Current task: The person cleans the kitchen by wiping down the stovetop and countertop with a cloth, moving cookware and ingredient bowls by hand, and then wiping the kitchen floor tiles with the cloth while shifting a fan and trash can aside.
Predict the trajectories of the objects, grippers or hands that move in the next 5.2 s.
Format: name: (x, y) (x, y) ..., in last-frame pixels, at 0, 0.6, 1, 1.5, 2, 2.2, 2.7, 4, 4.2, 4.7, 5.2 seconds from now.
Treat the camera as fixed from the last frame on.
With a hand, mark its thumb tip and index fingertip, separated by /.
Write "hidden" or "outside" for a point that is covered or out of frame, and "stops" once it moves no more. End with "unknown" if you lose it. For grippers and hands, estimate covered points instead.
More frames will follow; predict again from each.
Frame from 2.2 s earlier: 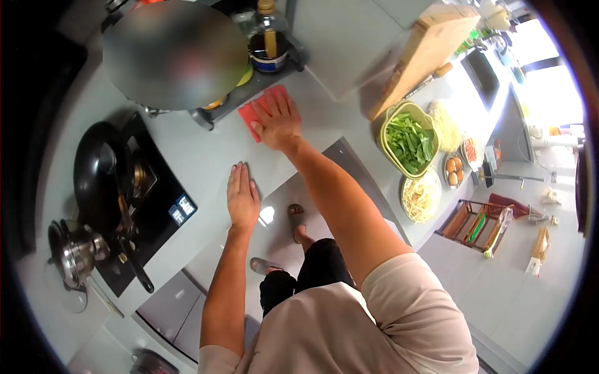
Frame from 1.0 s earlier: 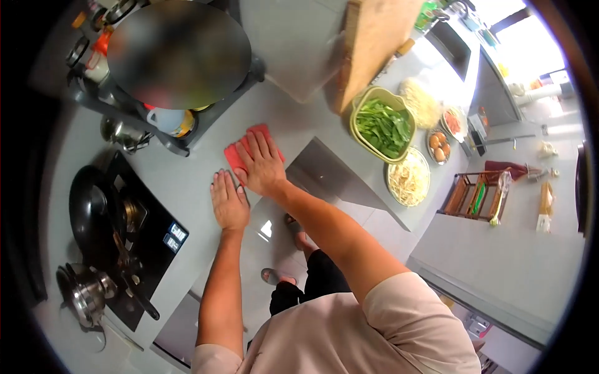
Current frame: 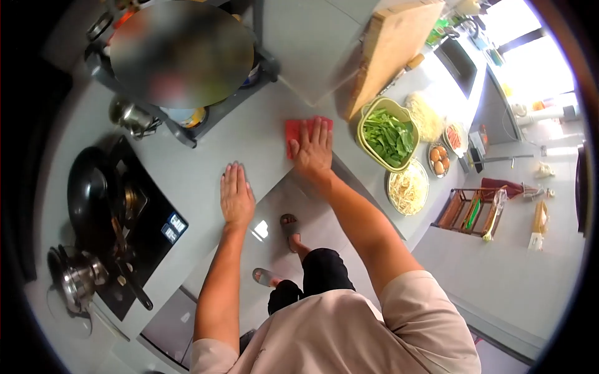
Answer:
red cleaning cloth: (307, 136) (325, 152) (314, 226) (251, 206) (241, 166) (259, 180) (376, 215) (421, 216) stops
left hand: (246, 183)/(239, 166) (301, 187)/(297, 169) (313, 230)/(310, 219) (243, 214)/(231, 196) (246, 194)/(234, 172) (257, 203)/(255, 190) (377, 234)/(381, 221) (427, 168)/(417, 158) stops
right hand: (292, 140)/(305, 120) (324, 162)/(326, 147) (339, 223)/(314, 218) (261, 211)/(264, 191) (248, 182)/(240, 168) (270, 194)/(262, 186) (384, 227)/(384, 219) (457, 156)/(454, 152) (458, 154)/(457, 147) (458, 162)/(457, 153) (458, 171)/(455, 160)

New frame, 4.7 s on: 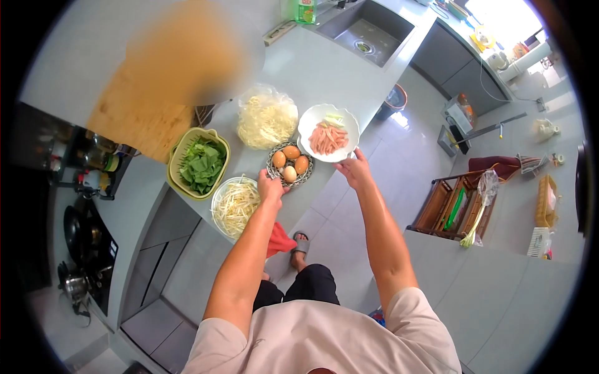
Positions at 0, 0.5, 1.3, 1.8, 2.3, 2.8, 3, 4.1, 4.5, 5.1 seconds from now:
red cleaning cloth: (279, 240) (279, 240) (279, 240) (279, 240) (279, 240) (279, 240) (279, 240) (287, 218) (300, 171) (326, 111)
patterned bowl of eggs: (290, 164) (287, 164) (275, 162) (193, 189) (123, 225) (121, 211) stops
white bowl of sliced ham and scallion: (328, 134) (331, 142) (335, 150) (269, 158) (143, 197) (137, 177) stops
left hand: (278, 177)/(272, 169) (274, 179)/(267, 169) (265, 177)/(256, 169) (190, 210)/(184, 199) (127, 238)/(124, 233) (125, 223)/(122, 219) (126, 219)/(123, 216) (247, 244)/(246, 236) (281, 192)/(282, 181) (273, 131)/(251, 128)
right hand: (340, 160)/(350, 146) (347, 170)/(351, 155) (351, 165)/(351, 156) (299, 175)/(296, 161) (162, 205)/(160, 192) (149, 182)/(151, 175) (145, 180)/(149, 173) (276, 228)/(278, 217) (281, 189)/(281, 171) (306, 119)/(306, 98)

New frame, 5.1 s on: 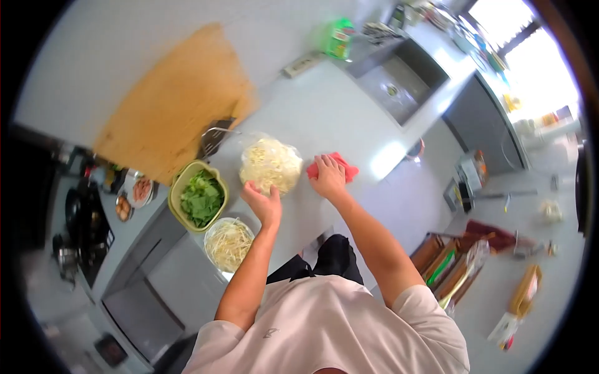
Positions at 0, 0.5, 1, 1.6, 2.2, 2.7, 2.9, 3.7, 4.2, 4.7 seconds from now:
red cleaning cloth: (333, 168) (331, 172) (331, 172) (331, 172) (331, 172) (331, 172) (331, 172) (330, 171) (310, 173) (294, 161)
clear plastic bag of noodles: (271, 165) (268, 167) (205, 213) (145, 259) (110, 236) stops
single bean sprout: hidden hidden hidden hidden hidden hidden hidden (303, 200) (303, 200) (272, 173)
left hand: (274, 186)/(254, 178) (245, 180)/(249, 181) (182, 236)/(183, 226) (133, 276)/(135, 271) (107, 246)/(109, 242) (122, 252)/(117, 245) (146, 256)/(141, 242) (285, 228)/(283, 215) (290, 198)/(284, 191) (276, 180)/(273, 182)
right hand: (311, 176)/(316, 153) (287, 157)/(282, 153) (220, 207)/(219, 200) (141, 251)/(139, 246) (101, 224)/(98, 223) (121, 241)/(119, 234) (147, 258)/(142, 251) (331, 197)/(323, 185) (307, 182)/(304, 172) (291, 168)/(287, 159)

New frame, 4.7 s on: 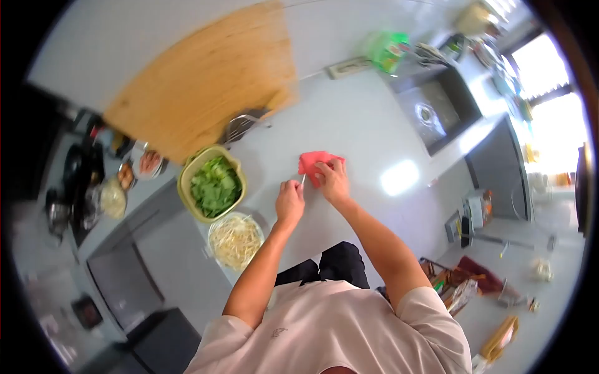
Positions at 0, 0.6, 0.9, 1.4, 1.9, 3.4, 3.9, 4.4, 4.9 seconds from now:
red cleaning cloth: (320, 166) (279, 187) (275, 161) (389, 170) (426, 164) (425, 163) (424, 162) (492, 169) (488, 188)
single bean sprout: (303, 180) (235, 227) hidden hidden hidden hidden hidden hidden hidden
left hand: (301, 185)/(297, 185) (239, 235)/(232, 232) (283, 205)/(277, 198) (353, 180)/(353, 171) (413, 178)/(413, 170) (402, 316)/(401, 314) (420, 158)/(414, 157) (502, 171)/(497, 164) (493, 187)/(487, 180)
right hand: (318, 175)/(316, 164) (274, 204)/(268, 194) (262, 177)/(252, 162) (378, 168)/(385, 153) (423, 163)/(426, 149) (467, 230)/(463, 228) (440, 167)/(440, 161) (492, 171)/(493, 169) (493, 188)/(493, 189)

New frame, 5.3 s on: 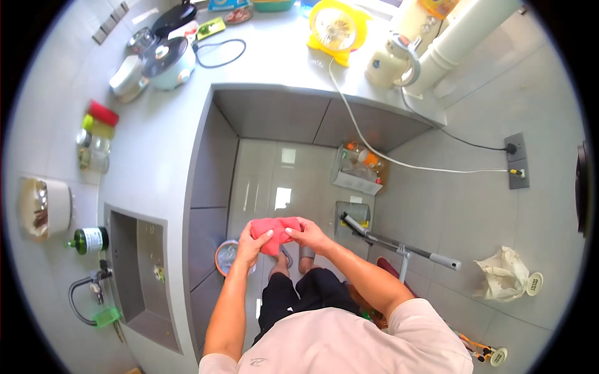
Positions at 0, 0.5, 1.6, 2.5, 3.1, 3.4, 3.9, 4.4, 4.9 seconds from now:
red cleaning cloth: (274, 233) (274, 131) (282, 138) (280, 199) (280, 196) (280, 193) (274, 189) (270, 180) (267, 183)
small yellow fan: (336, 30) (336, 30) (327, 55) (304, 157) (307, 167) stops
left hand: (271, 232)/(265, 220) (276, 125)/(271, 114) (285, 132)/(280, 124) (283, 195)/(279, 189) (279, 194)/(278, 187) (279, 193)/(280, 185) (269, 188)/(267, 184) (256, 179)/(258, 180) (265, 186)/(261, 177)
right hand: (285, 229)/(284, 223) (321, 87)/(324, 84) (328, 41)/(334, 28) (305, 158)/(308, 148) (307, 166)/(310, 158) (292, 182)/(291, 171) (278, 184)/(280, 180) (276, 171)/(276, 173) (268, 184)/(264, 179)

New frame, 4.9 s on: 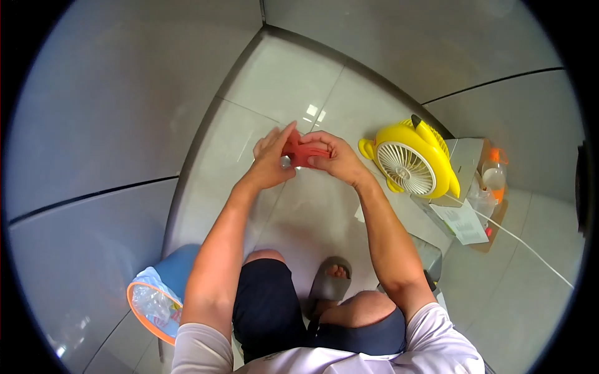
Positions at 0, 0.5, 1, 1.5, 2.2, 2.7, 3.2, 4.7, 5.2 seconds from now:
red cleaning cloth: (304, 151) (310, 123) (304, 147) (325, 109) (333, 109) (335, 118) (311, 69) (273, 71) (268, 146)
left hand: (294, 157)/(294, 131) (284, 127)/(285, 116) (255, 136)/(248, 119) (259, 133)/(244, 116) (252, 128)/(243, 113) (252, 129)/(242, 114) (252, 128)/(243, 113) (238, 138)/(230, 123) (222, 160)/(212, 145)
right hand: (310, 159)/(303, 141) (334, 136)/(330, 116) (279, 160)/(279, 137) (301, 99)/(323, 83) (309, 96)/(331, 82) (315, 104)/(339, 95) (286, 57)/(302, 47) (244, 74)/(249, 58) (251, 160)/(247, 136)

